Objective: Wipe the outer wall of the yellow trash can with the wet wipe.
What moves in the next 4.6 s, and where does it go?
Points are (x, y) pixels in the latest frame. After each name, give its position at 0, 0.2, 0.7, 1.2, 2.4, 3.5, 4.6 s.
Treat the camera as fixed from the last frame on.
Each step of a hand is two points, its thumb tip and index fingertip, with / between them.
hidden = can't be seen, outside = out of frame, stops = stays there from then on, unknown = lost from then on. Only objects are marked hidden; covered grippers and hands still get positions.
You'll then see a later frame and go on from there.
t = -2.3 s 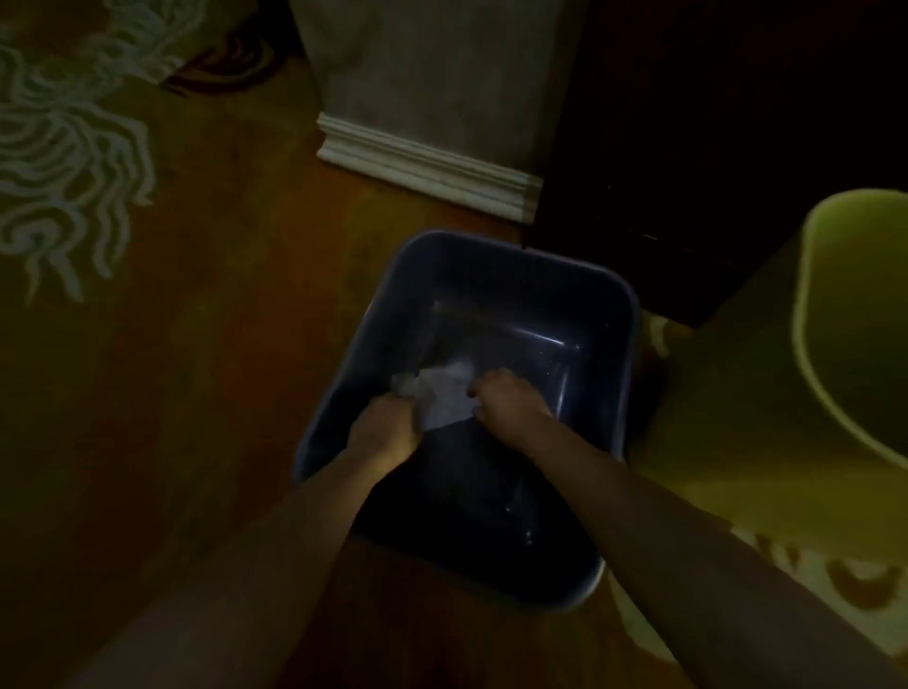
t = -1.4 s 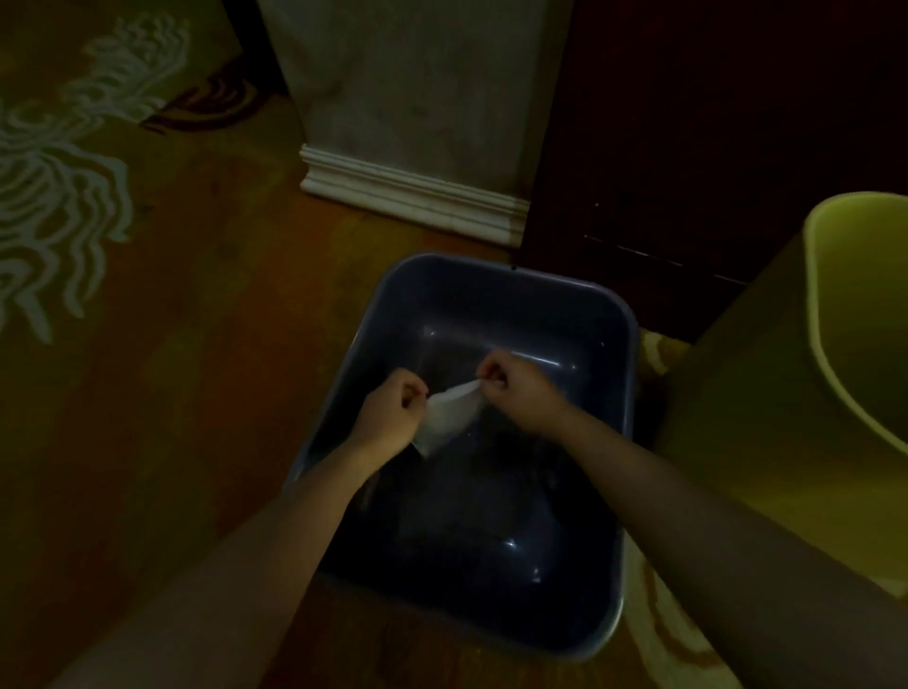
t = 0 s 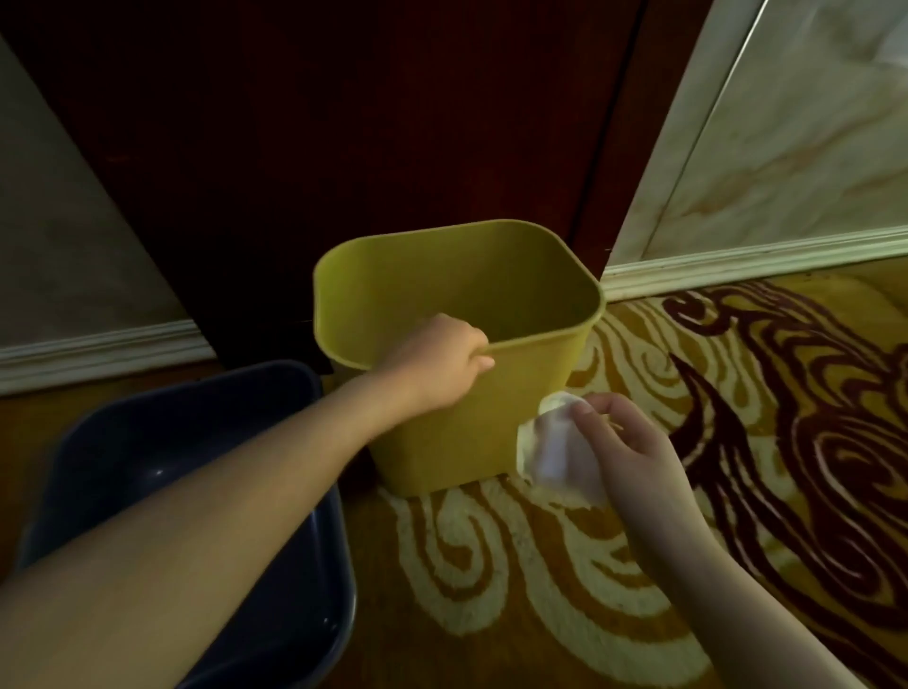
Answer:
white wet wipe: (559, 455) (584, 377) (488, 312) (584, 405) (449, 319) (608, 419) (599, 388)
yellow trash can: (457, 355) (446, 367) (469, 396) (433, 395) (476, 391) (473, 369) (440, 376)
left hand: (494, 353)/(471, 378) (472, 282)/(456, 309) (454, 279)/(460, 304) (413, 294)/(421, 308) (481, 260)/(468, 280) (461, 270)/(475, 288) (473, 274)/(476, 286)
right hand: (575, 395)/(560, 416) (599, 344)/(571, 347) (456, 341)/(473, 312) (599, 405)/(593, 403) (451, 325)/(454, 327) (608, 419)/(604, 428) (604, 387)/(598, 391)

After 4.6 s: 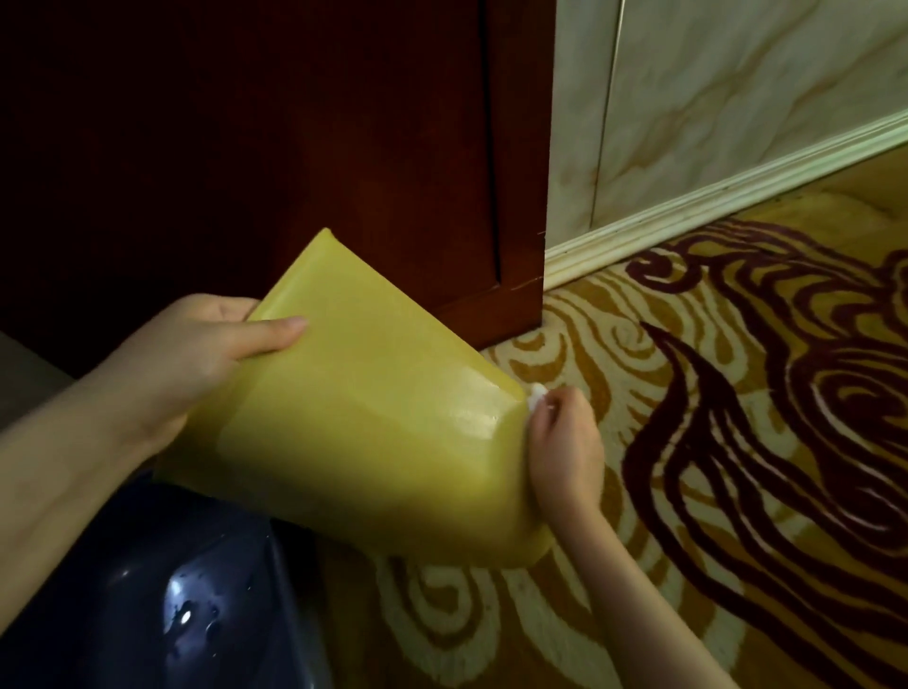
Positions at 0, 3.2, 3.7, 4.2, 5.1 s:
white wet wipe: (536, 396) (498, 474) (338, 372) (563, 411) (574, 478)
yellow trash can: (369, 419) hidden (416, 441) (401, 445) (402, 441)
right hand: (541, 394)/(536, 399) (499, 465)/(501, 480) (342, 367)/(346, 364) (569, 407)/(566, 411) (584, 471)/(578, 478)

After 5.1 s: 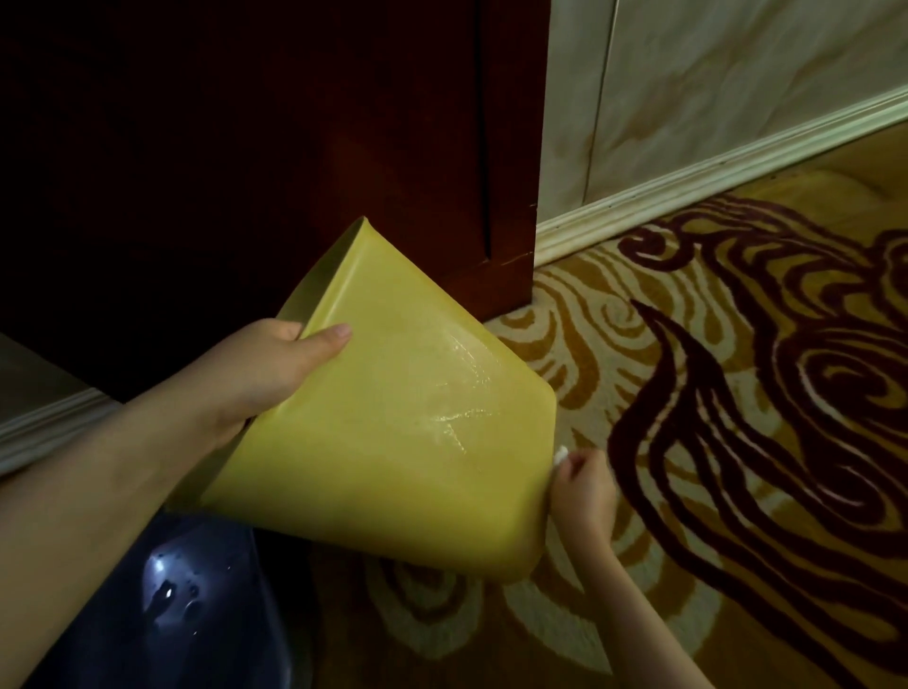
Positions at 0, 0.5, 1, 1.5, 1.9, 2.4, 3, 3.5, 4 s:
white wet wipe: (560, 456) (421, 424) (551, 412) (388, 363) (408, 402) (515, 403) (361, 348) (489, 424) (582, 450)
yellow trash can: (383, 419) (374, 416) (361, 395) (322, 439) (336, 448) (352, 400) (360, 416) (348, 405) (356, 406)
left hand: (353, 328)/(360, 358) (333, 332)/(342, 367) (257, 373)/(290, 381) (257, 335)/(314, 318) (344, 306)/(355, 306) (269, 349)/(280, 316) (242, 383)/(258, 350) (252, 356)/(265, 332) (261, 327)/(280, 302)
right hand: (571, 450)/(564, 457) (423, 430)/(426, 439) (559, 415)/(549, 419) (396, 364)/(396, 367) (417, 410)/(416, 410) (525, 412)/(525, 413) (358, 347)/(370, 356) (498, 425)/(488, 428) (590, 456)/(585, 459)

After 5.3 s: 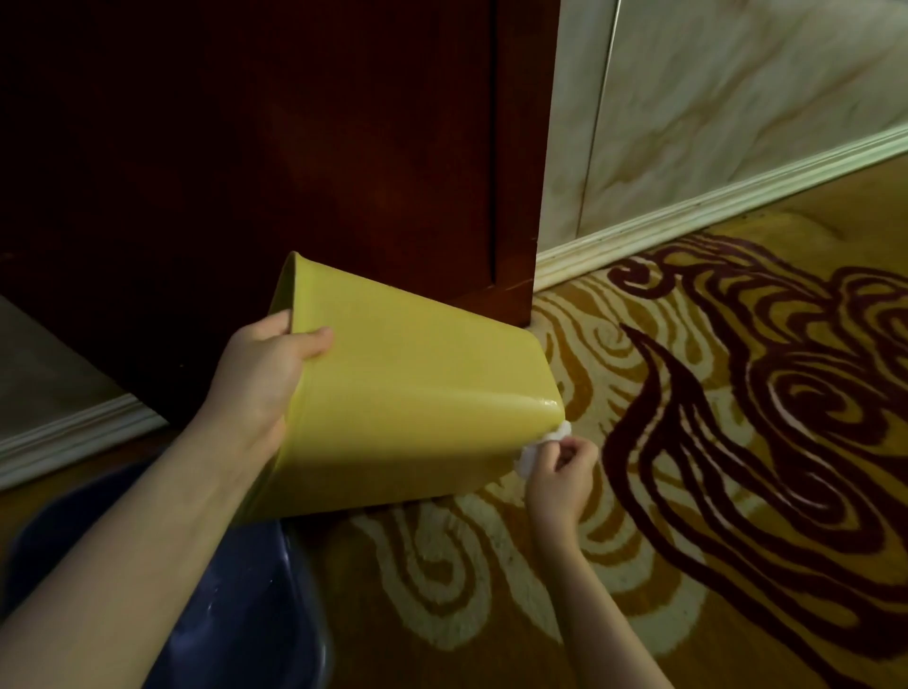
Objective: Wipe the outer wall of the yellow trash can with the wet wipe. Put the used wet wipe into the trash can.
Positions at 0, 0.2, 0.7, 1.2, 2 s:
white wet wipe: (543, 446) (570, 450) (569, 333) (397, 328) hidden
yellow trash can: (404, 398) (404, 378) (349, 381) (359, 389) (388, 392)
left hand: (331, 332)/(338, 310) (334, 325)/(348, 305) (451, 412)/(451, 384) (468, 396)/(451, 414) (359, 401)/(354, 395)
right hand: (557, 438)/(559, 438) (588, 433)/(589, 429) (578, 307)/(560, 302) (386, 306)/(382, 318) (409, 373)/(410, 375)

